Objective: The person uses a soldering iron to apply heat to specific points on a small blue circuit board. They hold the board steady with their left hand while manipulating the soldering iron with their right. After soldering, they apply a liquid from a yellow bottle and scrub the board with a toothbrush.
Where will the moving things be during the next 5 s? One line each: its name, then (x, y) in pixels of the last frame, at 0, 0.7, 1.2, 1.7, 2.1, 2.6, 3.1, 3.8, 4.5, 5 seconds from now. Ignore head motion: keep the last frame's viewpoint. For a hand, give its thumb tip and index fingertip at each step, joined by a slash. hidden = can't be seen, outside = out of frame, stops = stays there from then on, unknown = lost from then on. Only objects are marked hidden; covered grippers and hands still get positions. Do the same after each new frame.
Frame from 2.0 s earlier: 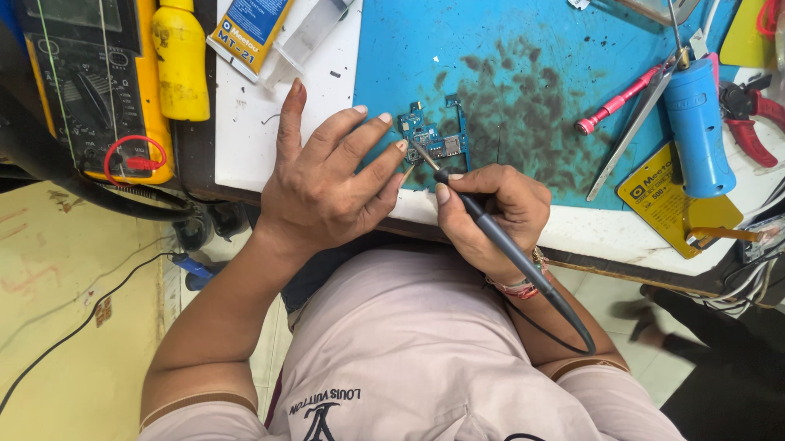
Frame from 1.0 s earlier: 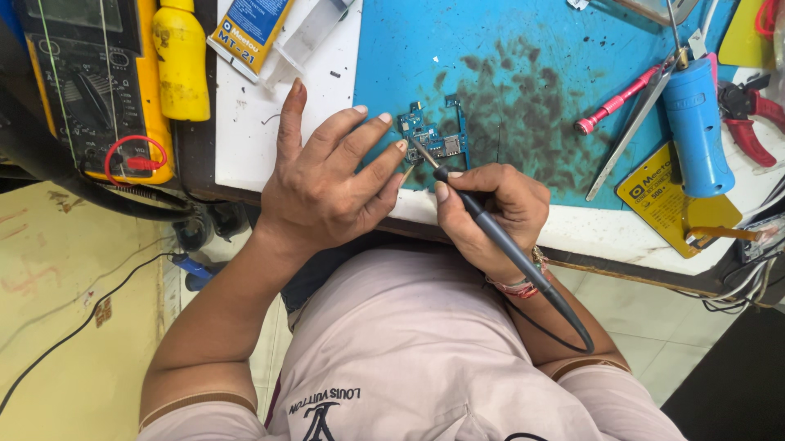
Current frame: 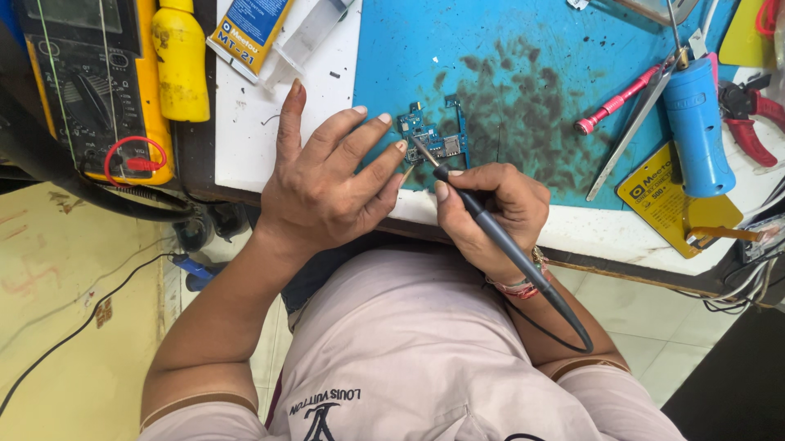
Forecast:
dark grey soldering iron: (487, 225) (514, 221) (562, 216) (549, 207) (523, 214) (517, 214) stops
small blue circuit board: (437, 143) (438, 144) (455, 148) (441, 151) stops
left hand: (399, 175)/(397, 146) (417, 176)/(395, 141) (459, 197)/(449, 130) (447, 184)/(436, 132) (440, 180)/(433, 136) stops
right hand: (443, 183)/(456, 180) (479, 182)/(497, 171) (546, 191)/(566, 163) (511, 168)/(527, 147) (483, 160)/(502, 157) (472, 164)/(489, 166) stops

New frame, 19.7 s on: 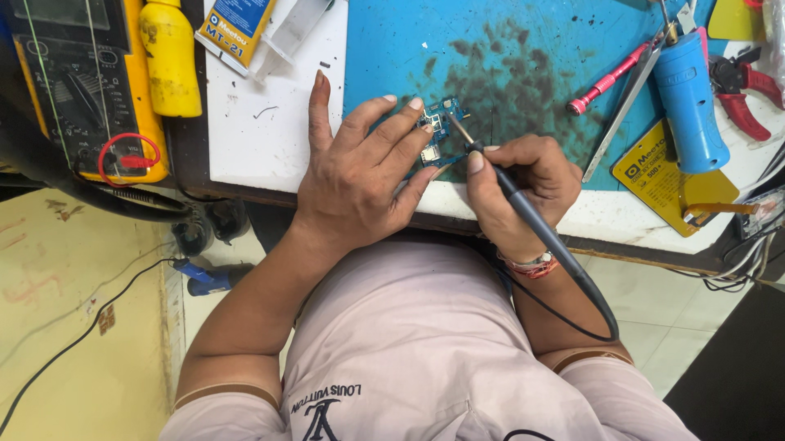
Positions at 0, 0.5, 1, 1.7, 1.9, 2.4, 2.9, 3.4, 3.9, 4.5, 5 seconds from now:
dark grey soldering iron: (522, 206) (506, 181) (493, 185) (486, 191) (482, 192) (519, 196) (515, 217) (504, 225) (502, 224) stops
small blue circuit board: (433, 138) (435, 131) (432, 94) (427, 105) (427, 108) (420, 115) (421, 105) (424, 98) stops
left hand: (435, 171)/(427, 130) (417, 161)/(424, 141) (410, 153)/(400, 132) (399, 151)/(396, 118) (407, 156)/(398, 108) (417, 166)/(403, 95) (408, 163)/(405, 137) (403, 160)/(406, 135) (402, 166)/(408, 142) stops
right hand: (477, 153)/(496, 155) (478, 146)/(495, 109) (468, 152)/(482, 116) (461, 155)/(475, 125) (464, 160)/(473, 131) (491, 157)/(513, 122) (468, 161)/(484, 151) (455, 178)/(469, 172) (453, 173)/(469, 172) (448, 172)/(464, 170) (447, 173)/(462, 171)

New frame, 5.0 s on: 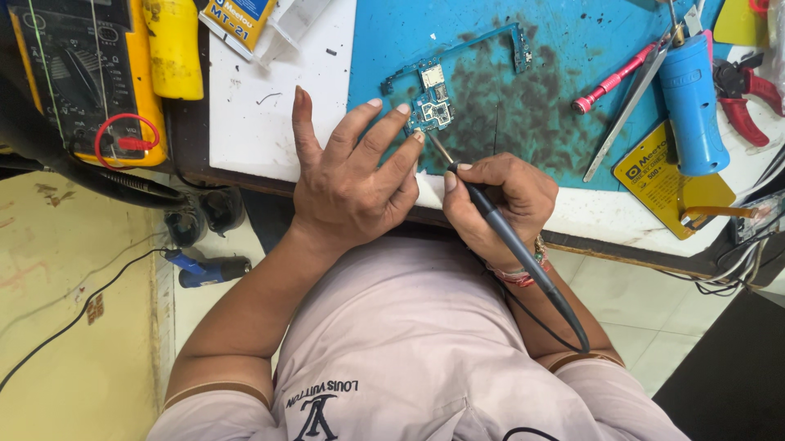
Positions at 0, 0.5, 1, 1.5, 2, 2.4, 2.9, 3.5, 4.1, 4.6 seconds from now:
dark grey soldering iron: (500, 224) (502, 226) (501, 226) (501, 226) (501, 224) (502, 224) (516, 236) stops
left hand: (407, 165)/(416, 138) (408, 165)/(414, 140) (408, 164)/(415, 140) (407, 164)/(416, 139) (408, 163)/(415, 139) (407, 164)/(416, 139) (349, 268)/(347, 258) (273, 353)/(289, 355) (280, 352)/(295, 352) (273, 361)/(280, 361)
right hand: (452, 174)/(468, 172) (454, 174)/(470, 172) (456, 173)/(470, 173) (457, 173)/(470, 172) (459, 171)/(473, 172) (460, 172)/(476, 174) (473, 181)/(490, 180) stops

